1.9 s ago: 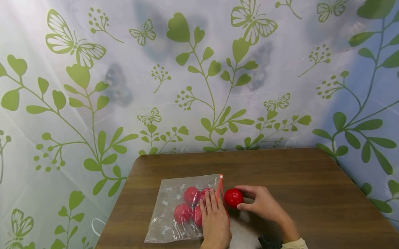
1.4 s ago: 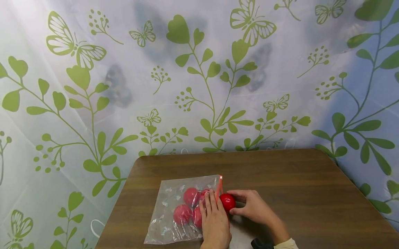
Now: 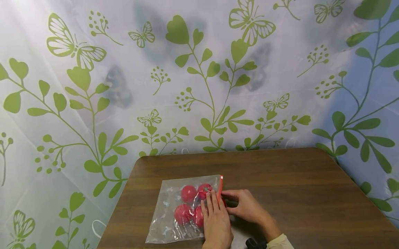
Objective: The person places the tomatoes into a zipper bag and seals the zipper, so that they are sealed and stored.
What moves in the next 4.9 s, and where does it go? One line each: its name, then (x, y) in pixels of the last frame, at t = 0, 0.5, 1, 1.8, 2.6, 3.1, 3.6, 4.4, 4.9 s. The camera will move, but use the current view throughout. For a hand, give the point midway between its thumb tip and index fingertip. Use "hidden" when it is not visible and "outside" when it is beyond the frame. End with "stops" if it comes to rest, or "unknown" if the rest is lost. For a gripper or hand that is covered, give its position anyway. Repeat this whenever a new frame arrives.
clear zipper bag with red seal: (186, 210) (186, 209) (186, 210) (187, 209) (193, 209) (193, 209) (194, 210) (195, 211) (200, 215)
left hand: (226, 213) (225, 213) (224, 213) (233, 207) (213, 185) (214, 176) (216, 175) (215, 181) (208, 182)
right hand: (223, 202) (220, 203) (218, 202) (237, 200) (237, 228) (225, 242) unknown

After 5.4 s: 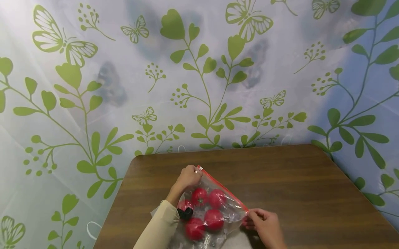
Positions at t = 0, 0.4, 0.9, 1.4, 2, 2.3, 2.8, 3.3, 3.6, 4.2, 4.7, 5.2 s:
red tomato: (216, 199) (221, 196) (223, 196) (223, 196) (222, 195) (222, 195) (223, 195) stops
left hand: (201, 177) (203, 169) (205, 168) (205, 167) (204, 166) (203, 167) (205, 167) (206, 168) (206, 168) (203, 165) (200, 165) (199, 164)
right hand: (249, 213) (255, 207) (250, 189) (221, 169) (205, 163) (205, 165) (207, 167) (210, 170) (214, 175) (228, 184) (242, 194) (256, 204)

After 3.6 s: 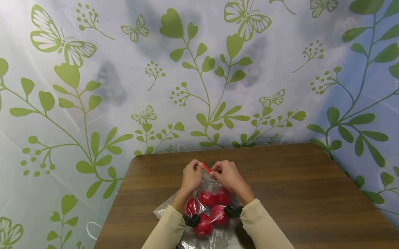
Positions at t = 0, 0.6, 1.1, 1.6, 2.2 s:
right hand: (214, 174) (227, 183) (241, 193) (255, 203) (260, 196)

